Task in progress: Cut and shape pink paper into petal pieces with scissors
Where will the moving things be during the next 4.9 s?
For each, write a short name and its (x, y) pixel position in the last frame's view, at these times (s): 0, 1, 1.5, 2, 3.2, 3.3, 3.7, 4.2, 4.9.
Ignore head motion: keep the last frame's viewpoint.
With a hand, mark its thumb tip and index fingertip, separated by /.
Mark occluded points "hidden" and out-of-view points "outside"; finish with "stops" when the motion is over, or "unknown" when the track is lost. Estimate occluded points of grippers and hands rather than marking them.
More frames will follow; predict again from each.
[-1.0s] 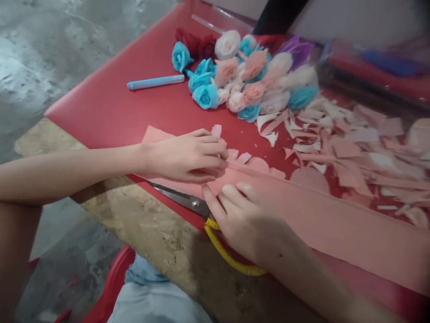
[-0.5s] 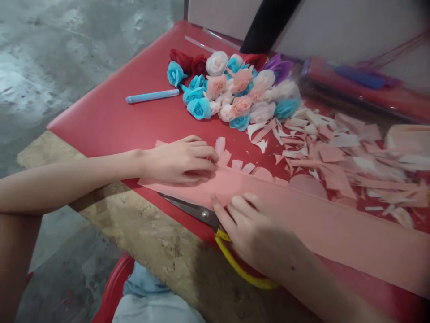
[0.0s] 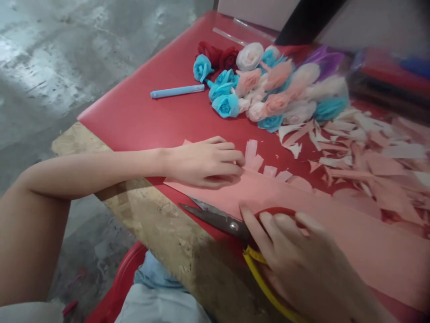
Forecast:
scissors with yellow and red handles: (245, 233) (228, 218) (227, 219) (224, 217) (218, 216) (219, 216) (221, 216) (220, 215) (218, 212)
long pink paper strip: (302, 211) (280, 195) (278, 196) (275, 194) (268, 193) (267, 193) (253, 188) (246, 187) (245, 185)
left hand: (234, 181)/(235, 178) (233, 181)/(237, 179) (234, 181)/(237, 177) (233, 181)/(238, 179) (184, 173)/(181, 178) (172, 171)/(173, 178) (170, 177)/(172, 180) (167, 174)/(173, 180) (165, 177)/(174, 181)
right hand: (252, 237)/(243, 204) (250, 221)/(227, 195) (241, 226)/(226, 197) (235, 223)/(224, 193) (237, 220)/(221, 195) (236, 220)/(220, 195) (235, 225)/(222, 197) (230, 223)/(222, 197) (233, 219)/(217, 191)

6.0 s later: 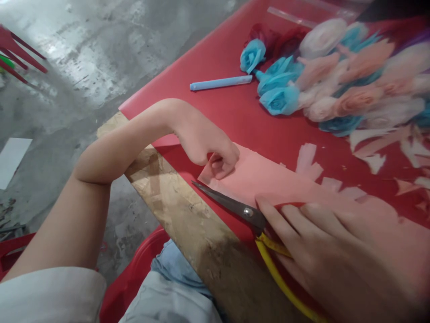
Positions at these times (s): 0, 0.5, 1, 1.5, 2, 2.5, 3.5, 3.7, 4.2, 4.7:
scissors with yellow and red handles: (258, 222) (258, 221) (261, 229) (263, 230) (264, 231) (261, 228) (260, 229) (258, 228) (255, 222) (256, 227)
long pink paper strip: (306, 197) (307, 198) (309, 203) (313, 207) stops
left hand: (198, 155)/(211, 181) (207, 164)/(214, 183) (202, 179)/(212, 183) (202, 177)/(212, 182) (200, 175)/(210, 180) (201, 175)/(211, 182) (206, 176)/(215, 183) (204, 175)/(215, 183) (203, 168)/(213, 184) (202, 167)/(214, 185)
right hand: (289, 231)/(258, 200) (275, 234)/(262, 197) (281, 244)/(265, 207) (298, 245)/(267, 206) (296, 244)/(268, 208) (289, 240)/(267, 205) (287, 241)/(266, 209) (290, 241)/(267, 208) (282, 231)/(261, 209) (291, 238)/(263, 212)

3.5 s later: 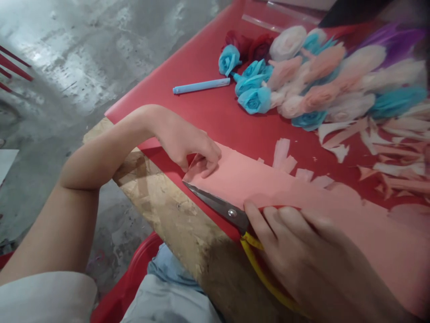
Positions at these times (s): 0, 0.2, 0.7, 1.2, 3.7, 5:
scissors with yellow and red handles: (242, 222) (240, 220) (236, 215) (238, 219) outside outside
long pink paper strip: (292, 198) (292, 196) (291, 195) (292, 197) (312, 224) (308, 220)
left hand: (189, 175)/(198, 181) (188, 174)/(198, 181) (187, 167)/(197, 182) (186, 167)/(198, 183) unknown
right hand: (266, 230)/(248, 202) (268, 230)/(249, 202) (261, 221)/(244, 203) (268, 227)/(245, 205) outside outside

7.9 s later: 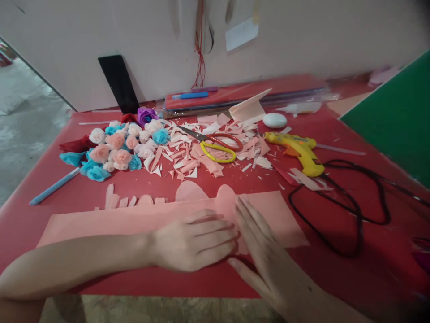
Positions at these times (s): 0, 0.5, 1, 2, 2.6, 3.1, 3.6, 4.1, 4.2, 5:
left hand: (220, 251)/(233, 243) (220, 243)/(222, 240) (205, 248)/(215, 243) (194, 241)/(212, 231) (195, 240)/(213, 227) (194, 237)/(213, 227) (195, 238)/(213, 227) (192, 240)/(213, 233) stops
right hand: (233, 251)/(239, 211) (266, 234)/(247, 206) (259, 232)/(231, 218) (257, 234)/(233, 220) (255, 222)/(239, 216) (252, 205)/(238, 208) (254, 236)/(239, 211) unknown

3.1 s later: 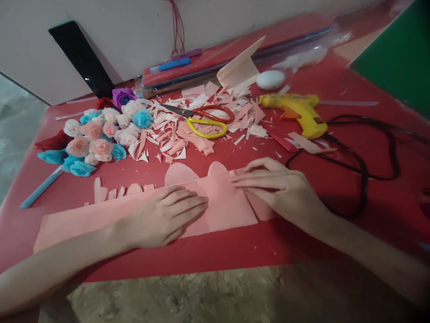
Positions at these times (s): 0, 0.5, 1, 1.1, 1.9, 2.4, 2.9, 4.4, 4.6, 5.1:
right hand: (245, 179)/(231, 185) (249, 210)/(231, 187) unknown

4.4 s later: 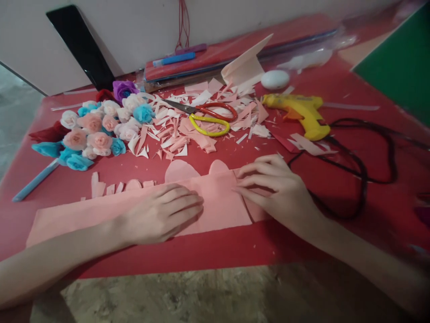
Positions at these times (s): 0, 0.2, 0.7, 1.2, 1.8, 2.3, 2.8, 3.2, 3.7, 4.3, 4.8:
left hand: (189, 219)/(202, 209) (190, 217)/(203, 208) (189, 219)/(203, 210) (190, 218)/(204, 209) (217, 216)/(232, 207) (220, 214)/(240, 206) (219, 215)/(240, 206) (217, 211)/(239, 206) (215, 215)/(240, 211) stops
right hand: (235, 183)/(241, 191) (235, 182)/(236, 188) (245, 210)/(235, 187) (244, 205)/(237, 192) (249, 214)/(236, 185) (246, 195)/(236, 189) (241, 189)/(256, 192) (246, 208)/(254, 195) (255, 206)/(248, 210) (246, 187)/(236, 180) (246, 182)/(234, 166)

